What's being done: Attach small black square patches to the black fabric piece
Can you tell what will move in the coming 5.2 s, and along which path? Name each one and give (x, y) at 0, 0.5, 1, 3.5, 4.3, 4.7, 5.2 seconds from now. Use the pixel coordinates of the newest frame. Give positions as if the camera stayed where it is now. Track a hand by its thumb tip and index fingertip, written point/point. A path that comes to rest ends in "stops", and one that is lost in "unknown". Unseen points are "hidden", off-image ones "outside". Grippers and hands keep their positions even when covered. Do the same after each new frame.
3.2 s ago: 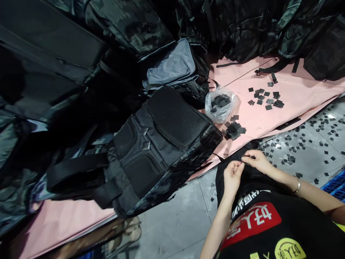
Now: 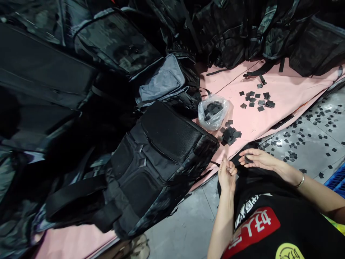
small black square patch: (245, 159) (241, 155) (247, 148) (238, 141) (214, 183) (217, 182) (226, 182)
left hand: (226, 158)/(229, 163) (236, 164)/(239, 162) (233, 138)/(233, 144) (207, 192)/(208, 197) (209, 191)/(212, 194) (207, 190)/(214, 186) (209, 189)/(213, 190)
right hand: (246, 155)/(243, 156) (240, 154)/(249, 159) (251, 148)/(247, 147) (237, 142)/(241, 144) (220, 179)/(222, 179) (220, 177)/(230, 180) (220, 177)/(233, 180)

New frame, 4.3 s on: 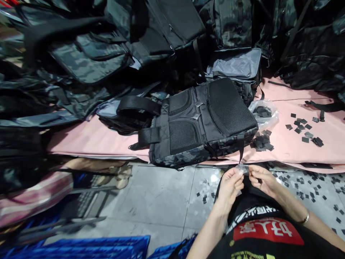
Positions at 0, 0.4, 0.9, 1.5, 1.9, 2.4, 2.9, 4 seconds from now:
small black square patch: (245, 170) (247, 171) (253, 177) (247, 176) (249, 175) stops
left hand: (243, 172)/(239, 177) (238, 171)/(240, 173) (233, 172)/(232, 176) (219, 185)/(222, 184) (248, 179)/(248, 176) (251, 178)/(250, 181) (251, 177)/(245, 184) unknown
right hand: (252, 171)/(250, 172) (251, 169)/(257, 178) (251, 170)/(259, 180) (246, 173)/(244, 170) (250, 176)/(247, 172) (253, 177)/(247, 172) (253, 176)/(247, 169) (255, 177)/(247, 167)

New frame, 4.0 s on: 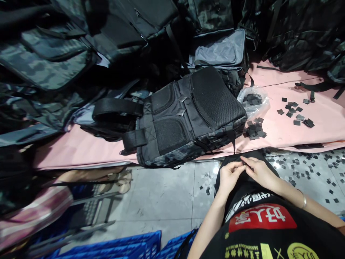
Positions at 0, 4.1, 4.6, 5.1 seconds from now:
small black square patch: (244, 163) hidden hidden (267, 152)
small black square patch: hidden (254, 159) (253, 142) hidden
right hand: (247, 166)/(239, 157) (257, 159)/(255, 161) (256, 141)/(256, 145) (265, 145)/(257, 142)

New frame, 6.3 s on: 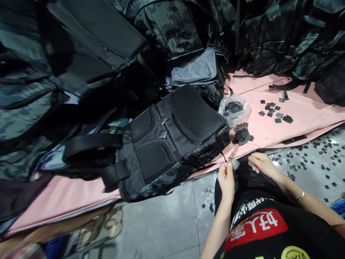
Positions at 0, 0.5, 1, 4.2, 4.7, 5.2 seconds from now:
small black square patch: (251, 164) (258, 155) (255, 156) hidden (238, 194) (249, 182)
right hand: (247, 159)/(252, 166) (256, 154)/(258, 160) (257, 158)/(254, 154) unknown

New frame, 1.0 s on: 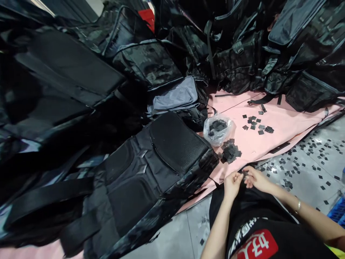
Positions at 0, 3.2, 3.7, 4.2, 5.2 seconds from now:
small black square patch: (245, 174) hidden (232, 224) (242, 206) (230, 217)
left hand: (243, 175)/(242, 179) (228, 223)/(226, 208) outside outside unknown

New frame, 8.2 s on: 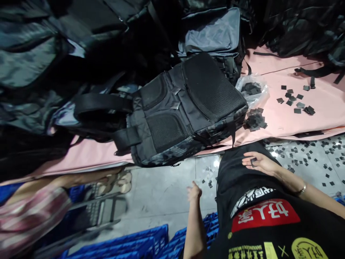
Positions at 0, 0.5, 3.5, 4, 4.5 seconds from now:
right hand: (250, 165)/(245, 156) (255, 164)/(252, 162) unknown

